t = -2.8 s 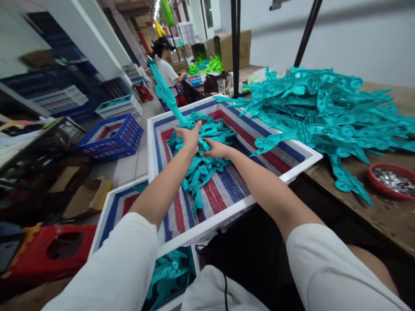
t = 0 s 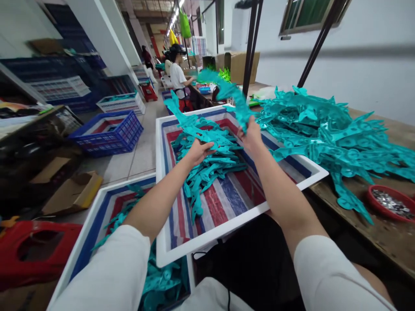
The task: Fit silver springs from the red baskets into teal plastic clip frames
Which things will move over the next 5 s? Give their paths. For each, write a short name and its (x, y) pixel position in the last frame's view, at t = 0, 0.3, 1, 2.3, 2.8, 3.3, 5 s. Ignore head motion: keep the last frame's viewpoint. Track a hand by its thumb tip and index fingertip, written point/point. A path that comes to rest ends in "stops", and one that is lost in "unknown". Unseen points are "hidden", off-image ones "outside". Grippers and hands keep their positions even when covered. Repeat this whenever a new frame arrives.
teal plastic clip frame: (186, 123) (119, 174) hidden hidden hidden hidden hidden
teal plastic clip frame: (230, 93) (323, 94) (341, 106) hidden hidden hidden hidden
teal plastic clip frame: hidden hidden hidden hidden hidden (208, 133) (110, 161)
left hand: (219, 143)/(210, 132) (212, 141)/(206, 138) (230, 168)/(233, 158) unknown
right hand: (239, 111)/(234, 120) (225, 138)/(231, 125) (219, 151)/(225, 151) (224, 125)/(228, 115) (223, 147)/(231, 151) (231, 152)/(231, 134) (221, 145)/(231, 131)

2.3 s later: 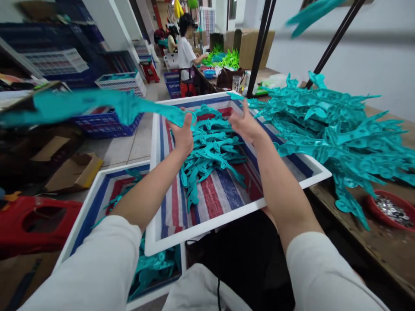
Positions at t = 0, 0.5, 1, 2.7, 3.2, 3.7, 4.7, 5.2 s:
teal plastic clip frame: hidden hidden (208, 121) (101, 145) hidden hidden hidden hidden
teal plastic clip frame: hidden hidden (208, 125) hidden (350, 78) hidden hidden hidden
teal plastic clip frame: hidden hidden hidden hidden hidden hidden (181, 119) (121, 177)
teal plastic clip frame: hidden hidden hidden hidden hidden hidden (220, 80) (353, 81)
right hand: (225, 113)/(231, 102) (223, 137)/(231, 142) (231, 143)/(233, 124) (221, 136)/(234, 120) (225, 134)/(227, 134) (204, 159)/(204, 124) (255, 99)/(246, 109) (226, 135)/(228, 133)

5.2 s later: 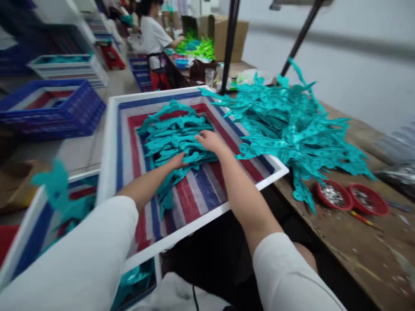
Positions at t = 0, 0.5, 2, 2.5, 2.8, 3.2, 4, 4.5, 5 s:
teal plastic clip frame: hidden (179, 124) (85, 168) hidden hidden hidden hidden hidden hidden
teal plastic clip frame: hidden (182, 124) (275, 39) hidden hidden hidden hidden hidden hidden
teal plastic clip frame: hidden hidden hidden (180, 167) (182, 159) (135, 88) (80, 172) hidden hidden
teal plastic clip frame: hidden hidden hidden (181, 168) (184, 161) (140, 92) (273, 62) (290, 97) hidden
left hand: (196, 163)/(189, 153) (188, 138)/(181, 138) (190, 147)/(181, 143) unknown
right hand: (194, 137)/(197, 134) (188, 152)/(194, 136) (181, 137)/(187, 124) (183, 167)/(182, 159) (190, 156)/(192, 150) (175, 155)/(181, 124) (196, 116)/(202, 116) (187, 146)/(192, 146) (172, 155)/(179, 128)

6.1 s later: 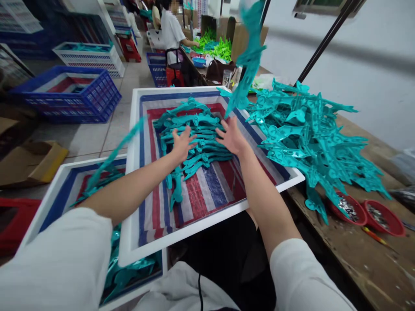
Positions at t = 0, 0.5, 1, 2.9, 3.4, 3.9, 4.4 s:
teal plastic clip frame: (250, 57) (316, 96) hidden hidden hidden hidden hidden
teal plastic clip frame: hidden hidden hidden hidden hidden (198, 99) (188, 117)
teal plastic clip frame: hidden hidden hidden hidden hidden (201, 99) (194, 114)
left hand: (194, 126)/(187, 126) (197, 151)/(191, 147) (181, 136)/(179, 129) unknown
right hand: (223, 116)/(221, 118) (194, 165)/(193, 153) (197, 139)/(200, 141) (198, 149)/(203, 143) (215, 131)/(220, 131) (192, 154)/(201, 130) (212, 125)/(207, 128)

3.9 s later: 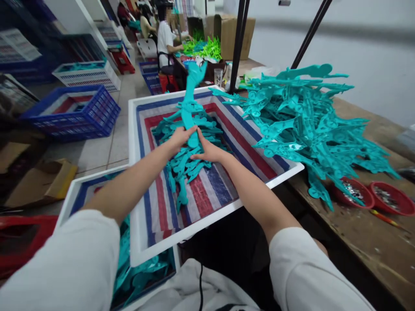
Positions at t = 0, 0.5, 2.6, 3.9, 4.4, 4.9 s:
teal plastic clip frame: (189, 102) (181, 121) hidden hidden hidden hidden
teal plastic clip frame: (192, 102) (186, 118) hidden hidden hidden hidden
teal plastic clip frame: hidden hidden (198, 104) (320, 76) hidden hidden
right hand: (189, 156)/(196, 132) (205, 126)/(202, 129) (181, 165)/(190, 129) (193, 151)/(200, 140) unknown

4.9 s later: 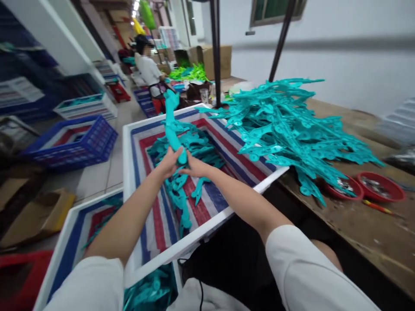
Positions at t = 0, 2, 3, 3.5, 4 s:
teal plastic clip frame: hidden hidden hidden (190, 174) (190, 141)
left hand: (182, 143)/(176, 140) (188, 144)/(185, 144) unknown
right hand: (178, 171)/(180, 148) (184, 180)/(191, 151) unknown

